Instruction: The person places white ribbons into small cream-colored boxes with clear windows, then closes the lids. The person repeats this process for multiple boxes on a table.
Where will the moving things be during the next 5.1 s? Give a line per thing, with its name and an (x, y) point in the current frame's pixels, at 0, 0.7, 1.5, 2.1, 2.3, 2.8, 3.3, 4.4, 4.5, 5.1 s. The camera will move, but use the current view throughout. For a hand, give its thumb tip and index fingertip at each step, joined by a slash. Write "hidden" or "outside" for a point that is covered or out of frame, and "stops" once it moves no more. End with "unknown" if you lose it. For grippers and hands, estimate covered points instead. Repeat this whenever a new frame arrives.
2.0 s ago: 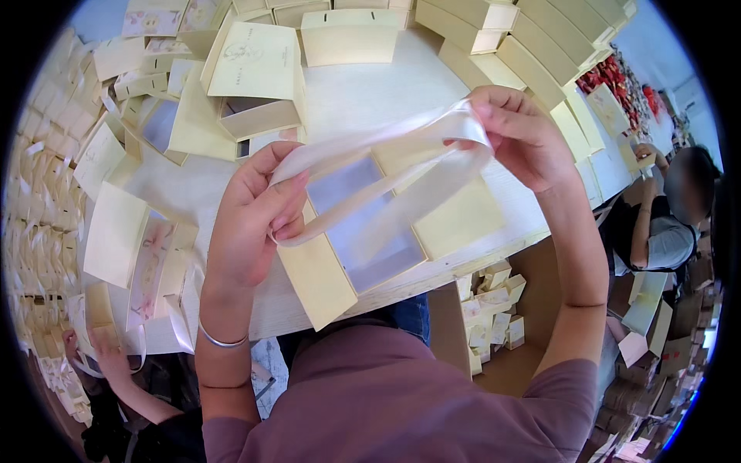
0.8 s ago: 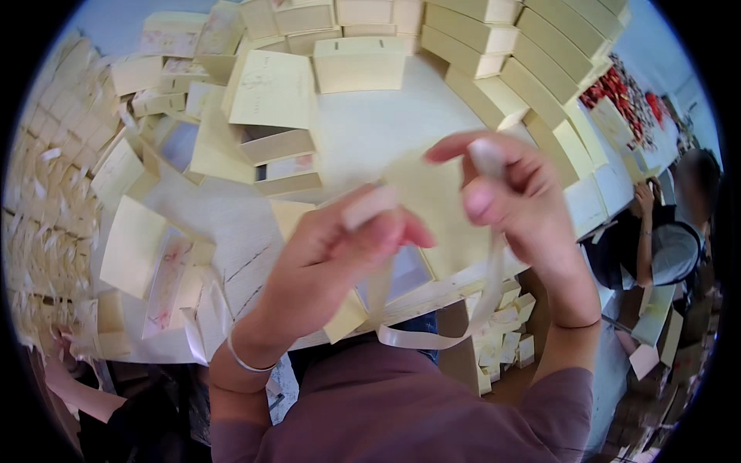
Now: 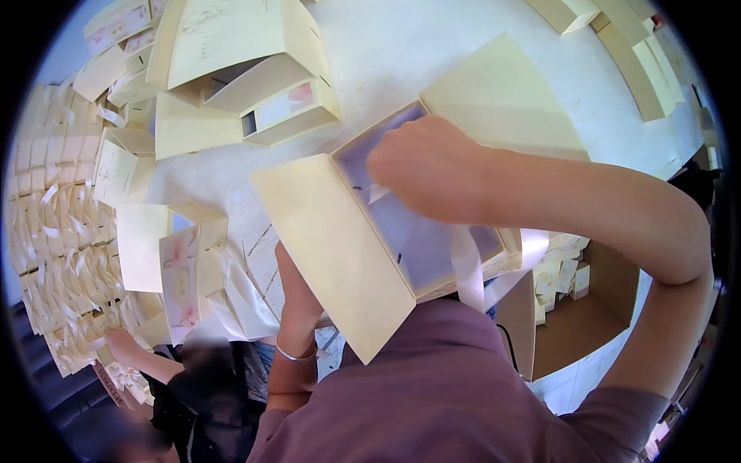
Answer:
cream gift box: (417, 214) (417, 223) (415, 218) (410, 187) (400, 191) (400, 188) (402, 189) (397, 198) (404, 194) (406, 218)
white satin ribbon: (469, 269) (462, 272) (454, 282) (459, 301) (472, 344) (482, 342) (481, 351) (430, 295) (417, 281) (284, 298)
left hand: (339, 239)/(335, 222) (346, 220)/(342, 209) (349, 213)/(342, 206) (334, 249)/(321, 247) (350, 226)/(335, 225) (348, 224)/(335, 222) (348, 224)/(337, 222) (292, 248)/(292, 243) (263, 259)/(269, 254) (176, 349)/(177, 342)
right hand: (405, 177)/(409, 184) (399, 178)/(403, 181) (375, 186)/(381, 180) (409, 253)/(421, 256) (429, 243)/(430, 240) (417, 245)/(418, 245) (424, 255)/(429, 255) (420, 223)/(401, 194) (429, 207)/(410, 172) (421, 308)/(423, 262)

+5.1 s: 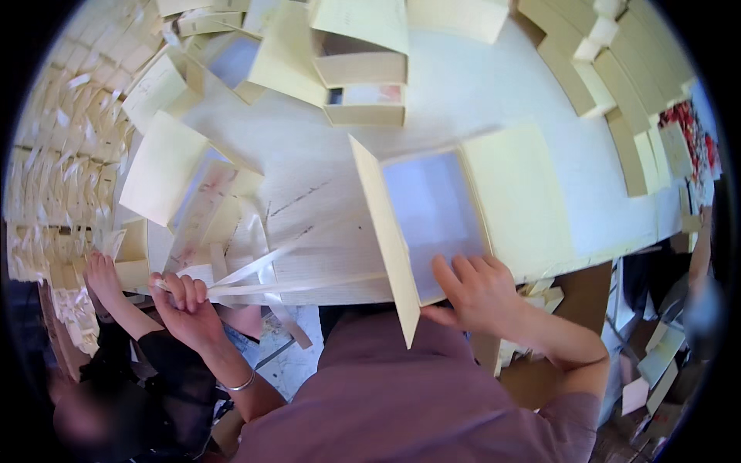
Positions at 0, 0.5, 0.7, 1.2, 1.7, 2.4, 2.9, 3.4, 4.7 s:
cream gift box: (438, 220) (455, 206) (456, 206) (404, 238) (213, 179) (206, 178) stops
white satin ribbon: (284, 272) (314, 325) (334, 311) (312, 318) (225, 256) (211, 265) stops
cream gift box: hidden hidden hidden hidden outside outside hidden (475, 191) (407, 286)
left hand: (153, 284)/(158, 276) (267, 288)/(259, 266) (305, 225)/(298, 198) (224, 296)/(227, 302) (198, 312)/(207, 324) (343, 268)/(342, 263) (341, 262)/(340, 258) (366, 249)/(356, 220) (442, 246)/(440, 193)
right hand: (427, 304)/(442, 261) (448, 285)/(459, 273) (453, 284)/(472, 279) (429, 318)/(425, 298) (250, 247)/(243, 227) unknown

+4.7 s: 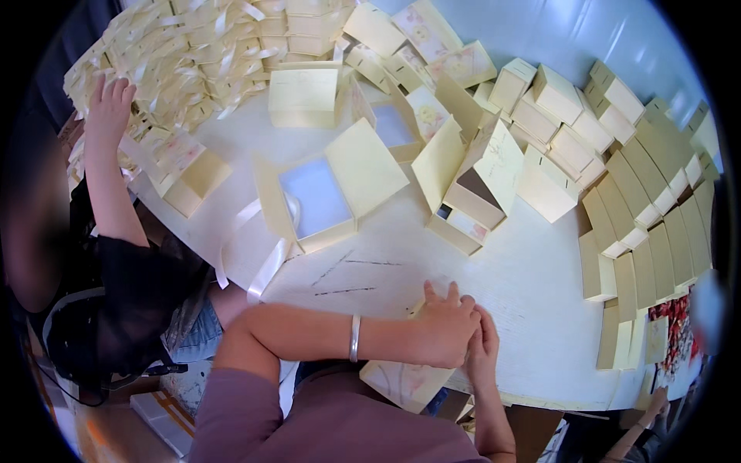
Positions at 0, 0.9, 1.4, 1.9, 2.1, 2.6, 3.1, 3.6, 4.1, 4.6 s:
cream gift box: (415, 365) (453, 324) (484, 325) (494, 326) stops
white satin ribbon: hidden (445, 325) (445, 325) (487, 321) (514, 315) (583, 314) (513, 356) (481, 326) (536, 355) (538, 352)
left hand: (452, 348)/(468, 312) (417, 268)/(434, 259) (432, 266)/(442, 252) (465, 276)/(472, 234) (496, 309)/(522, 276) (441, 261)/(450, 239) (387, 224)/(426, 222) (473, 192)/(514, 197) (517, 328)/(534, 315) (521, 319)/(536, 314)
right hand: (476, 320)/(471, 306) (475, 283)/(484, 279) (521, 311)/(523, 298) (491, 310)/(493, 311) (516, 315)/(510, 314) (686, 351)/(685, 352) unknown

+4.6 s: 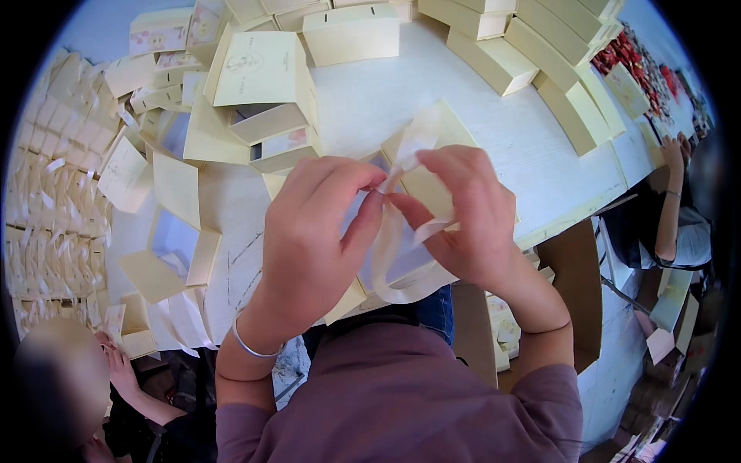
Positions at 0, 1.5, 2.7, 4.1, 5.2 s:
cream gift box: (396, 231) (396, 231) (371, 239) (357, 216) (357, 216)
white satin ribbon: (391, 237) (357, 214) (423, 252) (385, 136) (372, 211)
left hand: (370, 197)/(375, 179) (346, 233)/(339, 218) (311, 244)/(306, 222) (283, 225)/(263, 177) (337, 232)/(331, 216)
right hand: (404, 200)/(425, 164) (386, 239)/(370, 225) (378, 214)/(379, 219) (421, 132)/(415, 137) (363, 204)/(365, 202)

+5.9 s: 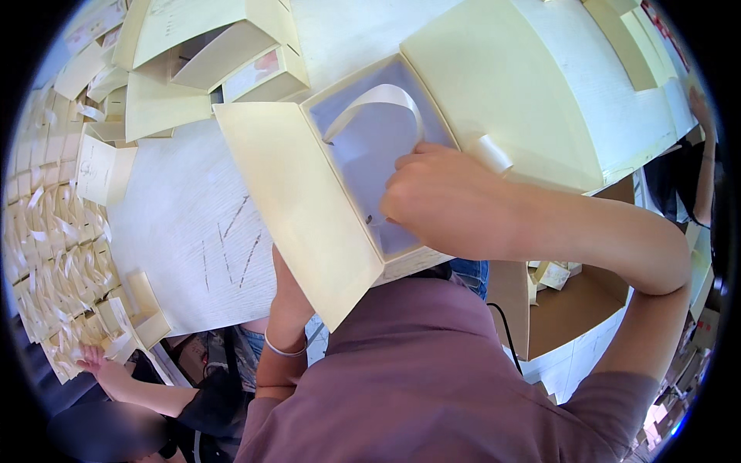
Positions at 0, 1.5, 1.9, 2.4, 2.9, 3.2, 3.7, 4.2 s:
cream gift box: (388, 156) (290, 255) (159, 248) stops
white satin ribbon: (399, 102) (292, 339) (284, 282) (221, 277) stops
cream gift box: outside outside outside outside (468, 47) (440, 165) (348, 204) (319, 188)
left hand: (354, 248)/(333, 213) (258, 335)/(260, 334) (281, 295)/(292, 287) (302, 326)/(309, 320) (336, 295)/(335, 282) (372, 218)/(357, 145) (330, 183)/(271, 132) (316, 180)/(280, 100)
right hand: (419, 216)/(423, 221) (375, 316)/(379, 285) (228, 273)/(199, 255) outside (511, 75)/(503, 46) (512, 158)/(522, 92) (483, 182)/(485, 125) (373, 268)/(358, 238)

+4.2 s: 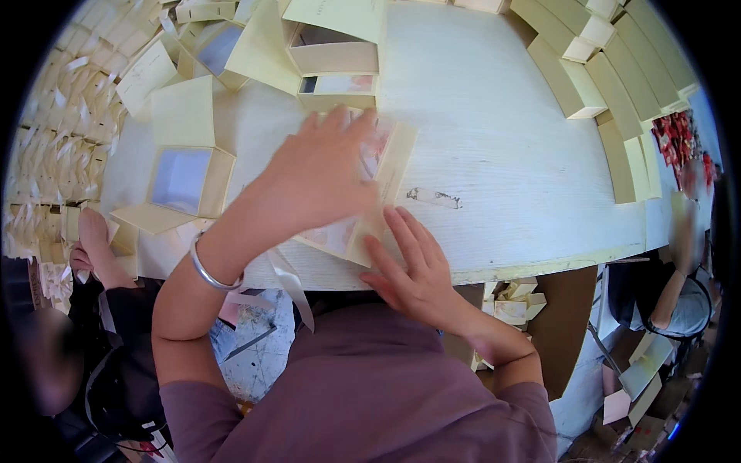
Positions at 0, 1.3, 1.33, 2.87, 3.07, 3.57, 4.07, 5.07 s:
cream gift box: (359, 191) (426, 176) (422, 175) (457, 180) (457, 180) (457, 180) (425, 184) (414, 189)
white satin ribbon: hidden (421, 181) (421, 181) (592, 296) (508, 281) (482, 251) (458, 248) (448, 256)
left hand: (363, 182)/(362, 113) (344, 163)/(347, 143) (345, 158)/(341, 131) (470, 376)/(496, 328) (442, 255)/(447, 195) (316, 145)/(314, 133) (335, 178)/(338, 164) (335, 168)/(342, 159)
right hand: (370, 273)/(373, 240) (560, 200)/(597, 179) (549, 201)/(576, 179) (687, 172)/(673, 154) (467, 228)/(457, 220) (439, 160)/(438, 164) (420, 158)/(414, 164) (413, 150)/(398, 153)

